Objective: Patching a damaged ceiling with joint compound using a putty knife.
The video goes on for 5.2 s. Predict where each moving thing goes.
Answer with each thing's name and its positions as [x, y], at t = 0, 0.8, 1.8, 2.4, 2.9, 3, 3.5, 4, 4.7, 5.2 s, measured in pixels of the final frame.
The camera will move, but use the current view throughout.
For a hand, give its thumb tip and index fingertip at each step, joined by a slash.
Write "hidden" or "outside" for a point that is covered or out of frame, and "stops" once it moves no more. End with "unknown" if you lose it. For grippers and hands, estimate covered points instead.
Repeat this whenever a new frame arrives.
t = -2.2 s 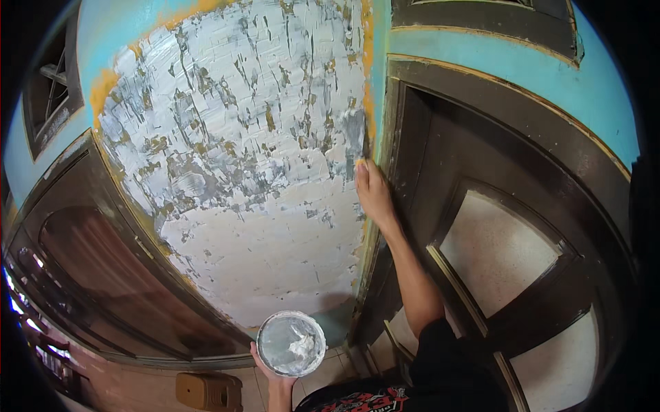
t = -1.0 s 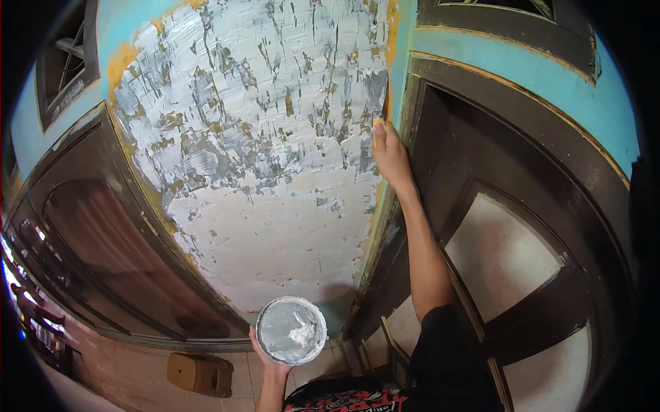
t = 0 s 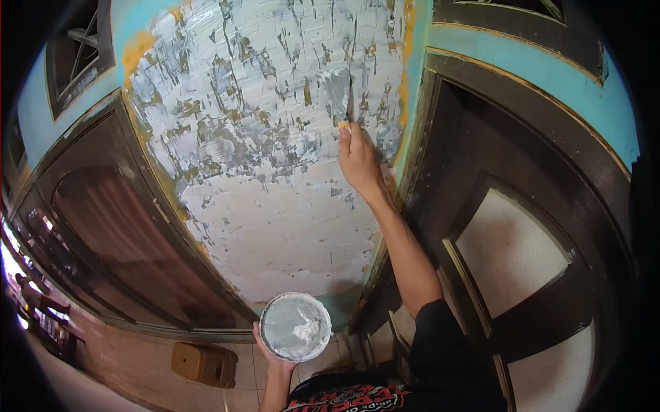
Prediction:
putty knife with yellow handle: [341, 106] [380, 120] [398, 102] [395, 109] [396, 46] [392, 76] [390, 72] [383, 43] [397, 57] [407, 71]
right hand: [344, 134]/[347, 134] [377, 144]/[376, 148] [399, 126]/[395, 129] [393, 130]/[393, 134] [398, 63]/[395, 66] [392, 96]/[389, 99] [393, 90]/[392, 100] [383, 59]/[384, 75] [403, 69]/[401, 84] [412, 87]/[408, 103]

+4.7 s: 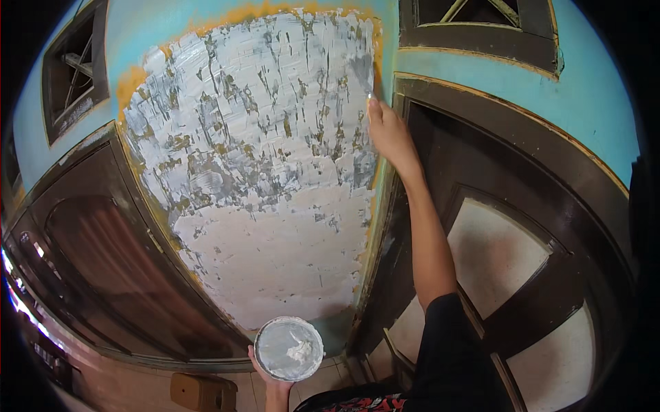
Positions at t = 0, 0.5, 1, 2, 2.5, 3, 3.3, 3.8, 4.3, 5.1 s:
putty knife with yellow handle: [367, 84] [378, 97] [376, 117] [343, 314] [350, 333] [358, 334] [355, 344] [357, 341] [366, 298] [367, 198]
round tub of joint compound: [289, 349] [291, 349] [290, 348] [299, 335] [295, 350] [290, 345] [297, 347] [310, 364] [296, 355] [284, 355]
left hand: [246, 347]/[274, 330] [249, 346]/[277, 330] [247, 345]/[276, 329] [251, 334]/[281, 318] [249, 344]/[276, 330] [250, 359]/[273, 333] [260, 366]/[289, 334] [263, 370]/[292, 348] [253, 360]/[278, 342] [241, 359]/[267, 340]
right hand: [373, 96]/[373, 110] [383, 111]/[381, 127] [380, 128]/[378, 139] [348, 322]/[345, 316] [366, 330]/[359, 323] [375, 345]/[371, 342] [370, 355]/[369, 355] [372, 349]/[371, 349] [376, 311]/[363, 316] [363, 218]/[372, 211]

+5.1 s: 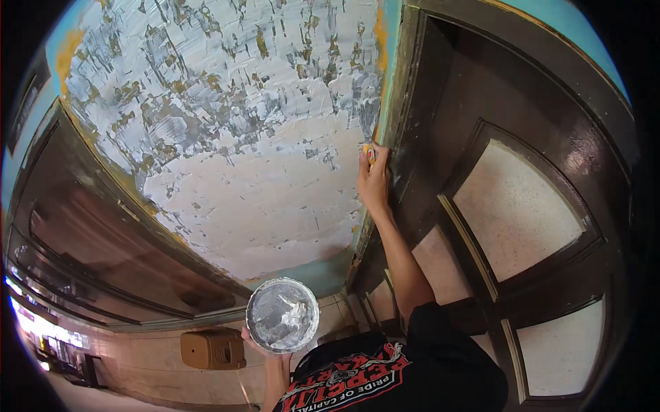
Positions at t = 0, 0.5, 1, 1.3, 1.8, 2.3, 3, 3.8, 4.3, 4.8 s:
putty knife with yellow handle: [367, 130] [371, 139] [376, 192] [341, 286] [352, 313] [342, 319] [340, 315] [352, 253] [372, 139] [361, 142]
round tub of joint compound: [283, 315] [288, 312] [287, 299] [287, 302] [302, 306] [309, 314] [306, 313] [300, 308] [297, 308] hidden
left hand: [238, 327]/[263, 300] [242, 322]/[268, 295] [240, 313]/[265, 289] [243, 313]/[269, 288] [268, 292]/[299, 284] [282, 297]/[308, 292] [279, 295]/[307, 291] [262, 299]/[291, 287] [256, 303]/[284, 288] unknown
right hand: [363, 154]/[374, 145] [368, 161]/[378, 153] [369, 214]/[373, 207] [360, 294]/[357, 291] [373, 310]/[372, 305] [362, 314]/[363, 311] [358, 310]/[355, 306] [371, 259]/[367, 263] [362, 164]/[377, 152] [354, 164]/[366, 153]

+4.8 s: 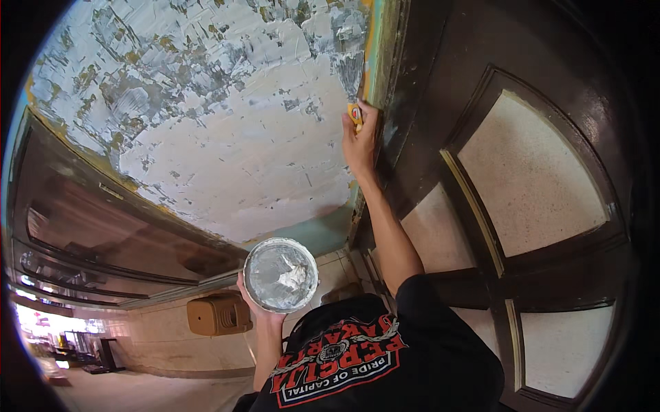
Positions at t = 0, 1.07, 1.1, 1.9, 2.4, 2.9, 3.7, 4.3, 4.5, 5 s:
putty knife with yellow handle: [352, 90] [350, 86] [350, 90] [349, 92] [351, 98] [345, 87] [338, 108] [352, 57] [354, 104] [346, 159]
round tub of joint compound: hidden hidden hidden [285, 277] [283, 280] [285, 281] [283, 286] [278, 283] [276, 282] [266, 276]
right hand: [344, 115]/[358, 102] [353, 108]/[356, 101] [353, 113]/[357, 106] [353, 113]/[357, 107] [354, 120]/[358, 112] [346, 114]/[349, 108] [339, 127]/[344, 120] [354, 83]/[358, 77] [355, 125]/[357, 118] [342, 182]/[349, 176]

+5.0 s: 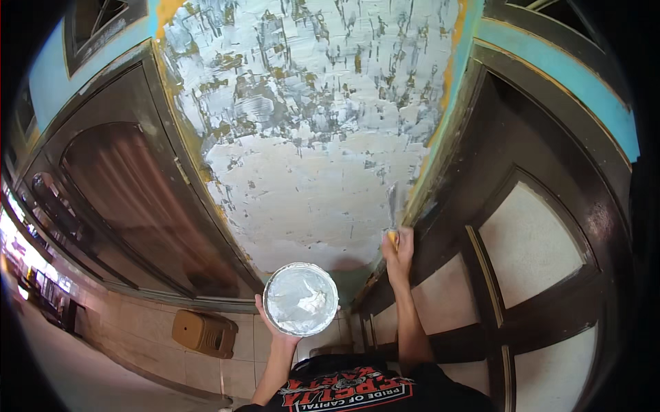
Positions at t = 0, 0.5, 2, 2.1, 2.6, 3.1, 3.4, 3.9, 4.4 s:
putty knife with yellow handle: [394, 218] [375, 275] [357, 48] [357, 76] [343, 71] [320, 60] [318, 57] [308, 55] [307, 46]
round tub of joint compound: [300, 299] [324, 306] hidden [294, 314] stops
left hand: [255, 296]/[288, 277] [281, 293]/[332, 279] unknown
right hand: [387, 236]/[393, 232] [382, 296]/[379, 292] [360, 67]/[351, 78] [361, 95]/[354, 106] [345, 95]/[338, 104] [323, 80]/[322, 87] [322, 84]/[321, 90] [313, 77]/[309, 87] [306, 67]/[307, 76]

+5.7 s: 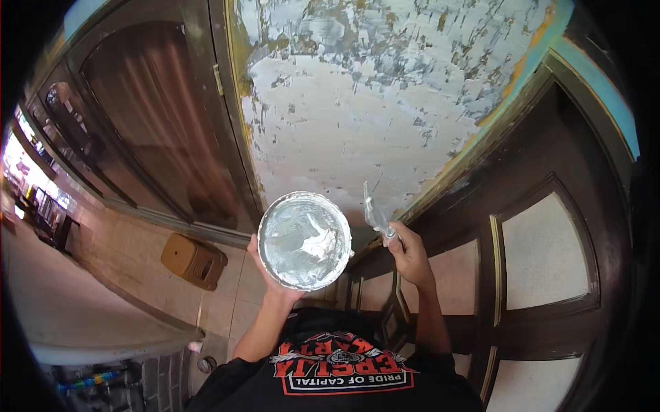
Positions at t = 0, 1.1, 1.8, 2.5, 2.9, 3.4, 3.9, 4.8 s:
putty knife with yellow handle: [379, 221] [374, 261] [367, 261] [374, 214] [369, 132] [282, 92] [252, 77] [263, 94]
round tub of joint compound: [304, 241] [332, 254] [335, 252] [315, 238] [292, 239] [265, 248] [242, 262] [239, 266]
left hand: [248, 234]/[292, 216] [299, 230]/[335, 231] [305, 229]/[339, 229] [270, 233]/[307, 219] [248, 240]/[283, 220] [223, 254]/[255, 229] [204, 275]/[229, 245] [201, 279]/[225, 250]
right hand: [386, 238]/[383, 226] [391, 261]/[398, 252] [386, 258]/[389, 253] [393, 216]/[379, 225] [384, 151]/[364, 151] [277, 116]/[284, 105] [246, 96]/[250, 93] [256, 114]/[261, 109]

